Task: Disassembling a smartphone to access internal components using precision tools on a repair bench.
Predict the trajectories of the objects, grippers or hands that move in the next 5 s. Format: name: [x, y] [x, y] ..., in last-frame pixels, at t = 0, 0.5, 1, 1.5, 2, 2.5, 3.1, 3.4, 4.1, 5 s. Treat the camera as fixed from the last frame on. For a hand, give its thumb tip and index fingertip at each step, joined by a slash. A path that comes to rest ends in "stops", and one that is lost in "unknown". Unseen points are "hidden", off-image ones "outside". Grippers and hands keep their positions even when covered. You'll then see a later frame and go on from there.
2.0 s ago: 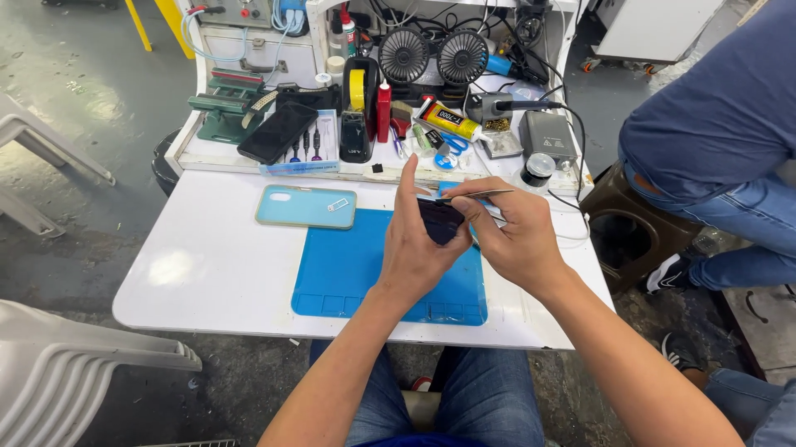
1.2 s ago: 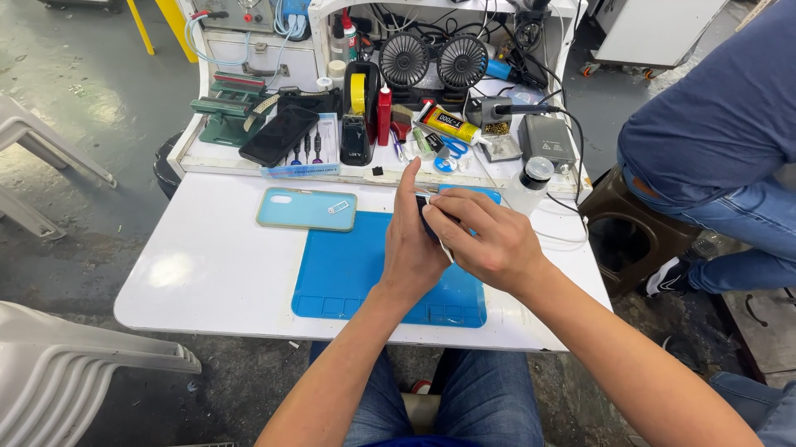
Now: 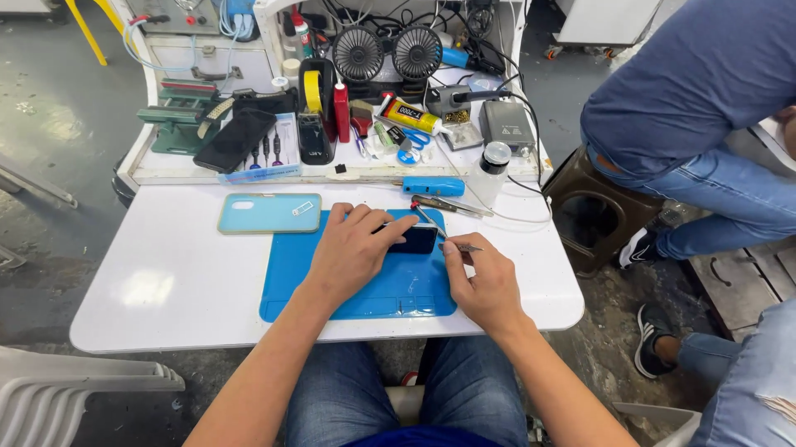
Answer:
smartphone: [400, 238] [400, 237] [399, 240] [398, 240] [399, 240] [394, 239] [382, 239] stops
thin metal pry tool: [461, 247] [467, 211] [465, 213] [455, 229] [441, 235] [460, 218] [415, 242] [413, 261] [408, 217] [403, 212]
left hand: [402, 236]/[413, 220] [403, 236]/[407, 219] [401, 235]/[405, 219] [402, 236]/[405, 221] [401, 237]/[401, 221] [393, 239]/[373, 223] stops
right hand: [448, 242]/[444, 243] [454, 212]/[444, 215] [453, 215]/[444, 217] [441, 228]/[435, 228] [438, 246]/[426, 241] [446, 219]/[438, 213] [410, 240]/[396, 237] [404, 245]/[393, 243] [402, 227]/[396, 223] [392, 219]/[386, 220]

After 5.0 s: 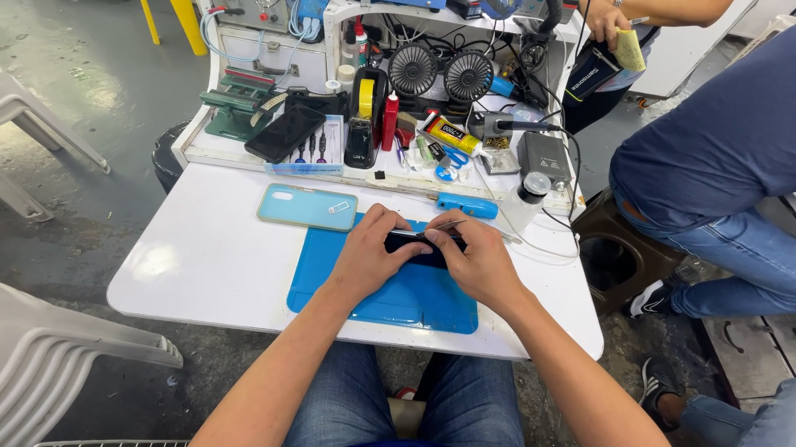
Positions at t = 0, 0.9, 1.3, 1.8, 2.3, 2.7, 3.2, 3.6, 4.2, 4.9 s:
smartphone: [418, 248] [405, 243] [404, 243] [403, 244] [407, 245] [421, 236] [437, 227] [437, 222] [437, 222] [431, 221]
thin metal pry tool: [445, 226] [426, 266] [423, 270] [426, 253] [422, 236] [468, 233] [510, 218] [492, 193] [489, 189] [454, 244]
left hand: [426, 246]/[407, 235] [421, 242]/[404, 236] [419, 243]/[404, 236] [423, 246]/[404, 239] [424, 249]/[405, 237] [419, 227]/[404, 201] [457, 237]/[454, 198] [451, 235]/[451, 196] stops
right hand: [434, 231]/[427, 231] [415, 259]/[405, 250] [414, 260]/[403, 250] [422, 246]/[411, 246] [424, 236]/[412, 235] [451, 228]/[440, 225] [490, 217]/[481, 210] [479, 198]/[468, 196] [472, 193]/[463, 194] [457, 226]/[439, 220]

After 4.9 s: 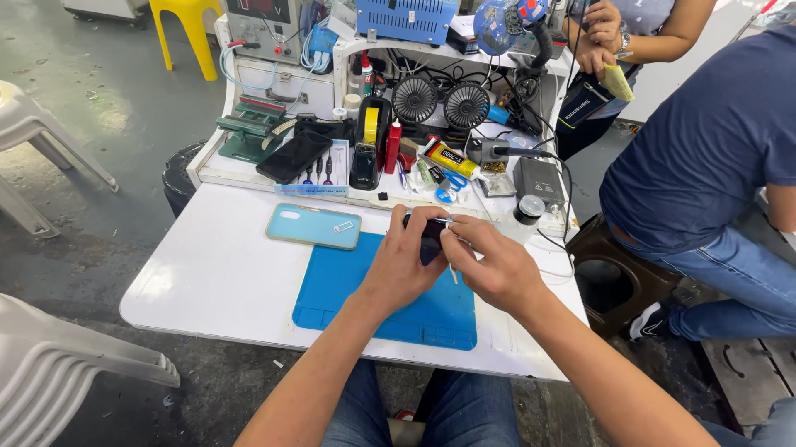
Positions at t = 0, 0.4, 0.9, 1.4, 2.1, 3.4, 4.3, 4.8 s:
smartphone: [430, 240] [432, 238] [435, 241] [423, 252] [417, 253] [431, 251] stops
thin metal pry tool: [451, 261] [453, 256] [463, 223] [478, 234] [453, 234] [504, 243] [469, 245] [465, 247]
left hand: [448, 251]/[448, 215] [448, 251]/[446, 216] [445, 251]/[444, 214] [435, 235]/[411, 211] [427, 240]/[404, 217] [447, 256]/[425, 201] [451, 269]/[403, 198] [449, 276]/[407, 202]
right hand: [455, 244]/[438, 239] [460, 232]/[438, 230] [456, 222]/[445, 222] [457, 229]/[455, 222] [438, 233]/[434, 227] [486, 239]/[479, 234] [455, 245]/[448, 237] [451, 248]/[441, 240]

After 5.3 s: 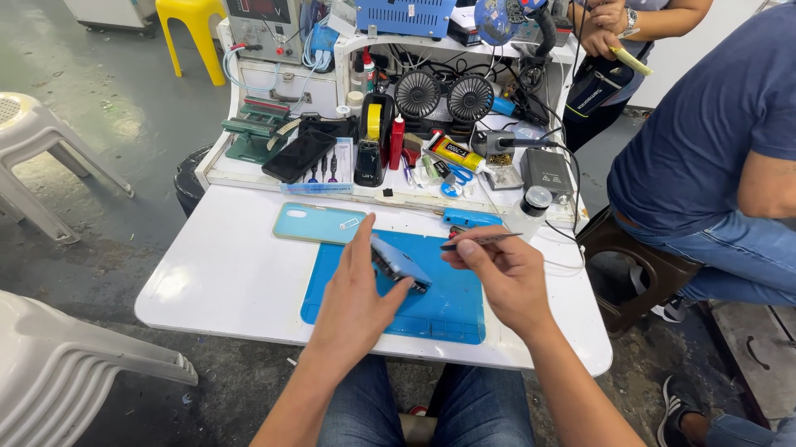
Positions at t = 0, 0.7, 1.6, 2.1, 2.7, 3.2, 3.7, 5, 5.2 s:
smartphone: [399, 267] [421, 276] [409, 281] stops
blue phone back cover with white inside: [400, 261] [423, 269] [412, 255] [402, 244] [398, 238] [399, 240] [281, 201] [304, 223] [303, 225]
thin metal pry tool: [481, 241] [513, 279] [508, 283] stops
left hand: [411, 284]/[371, 213] [411, 300]/[395, 243] [387, 265]/[385, 250] [372, 247]/[376, 236] [365, 242]/[370, 234] [365, 244]/[370, 234] [250, 205]/[244, 189] [310, 241]/[304, 202] [315, 236]/[304, 206]
right hand: [460, 244]/[452, 241] [500, 280]/[493, 279] [495, 286]/[488, 286] stops

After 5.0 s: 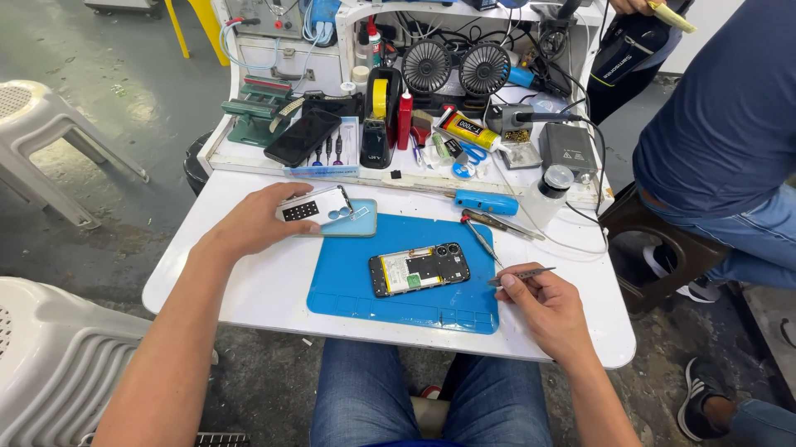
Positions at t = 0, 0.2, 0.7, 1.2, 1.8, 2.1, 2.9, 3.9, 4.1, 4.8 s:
smartphone: [419, 269] [419, 269] [419, 269] [419, 269] [419, 269] [419, 269] [434, 275] [434, 277] [434, 277] [442, 275]
thin metal pry tool: [522, 276] [521, 275] [520, 275] [525, 272] [512, 244] hidden hidden [526, 260] stops
precision screwdriver with red cap: [480, 240] [480, 240] [480, 240] [480, 240] [480, 240] [484, 234] [487, 220] [458, 231] stops
left hand: [316, 228]/[308, 187] [320, 223]/[308, 192] [327, 223]/[320, 194] [351, 230]/[350, 218] [314, 222]/[302, 196] [326, 222]/[308, 193] [433, 295]/[438, 253] [434, 297]/[433, 251] [434, 295]/[433, 251] [438, 259]/[441, 242]
right hand: [508, 277]/[499, 276] [507, 277]/[499, 276] [506, 277]/[497, 276] [511, 272]/[499, 272] [523, 253]/[520, 249] [489, 246]/[491, 235] [479, 230]/[504, 185] [454, 241]/[442, 214] [454, 237]/[442, 209] [463, 232]/[453, 206]

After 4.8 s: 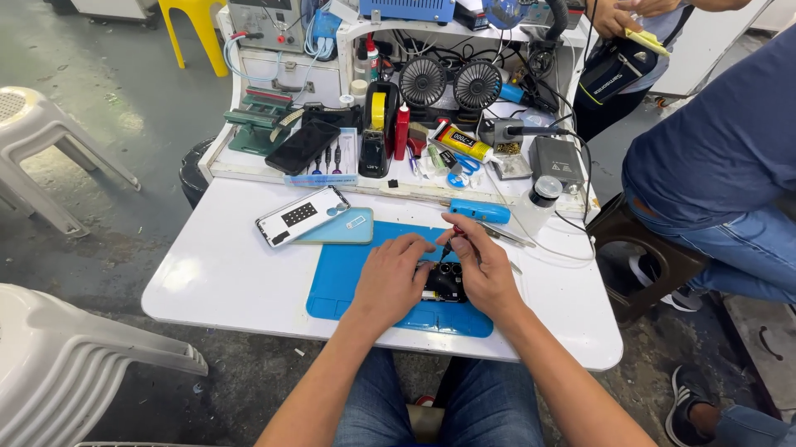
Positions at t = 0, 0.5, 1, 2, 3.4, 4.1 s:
precision screwdriver with red cap: [449, 243] [448, 244] [455, 240] [469, 238] [456, 241] [469, 242]
right hand: [454, 240]/[445, 214] [455, 240]/[445, 214] [452, 246]/[463, 207] [462, 240]/[476, 205] [463, 243]/[449, 219] [469, 242]/[462, 212]

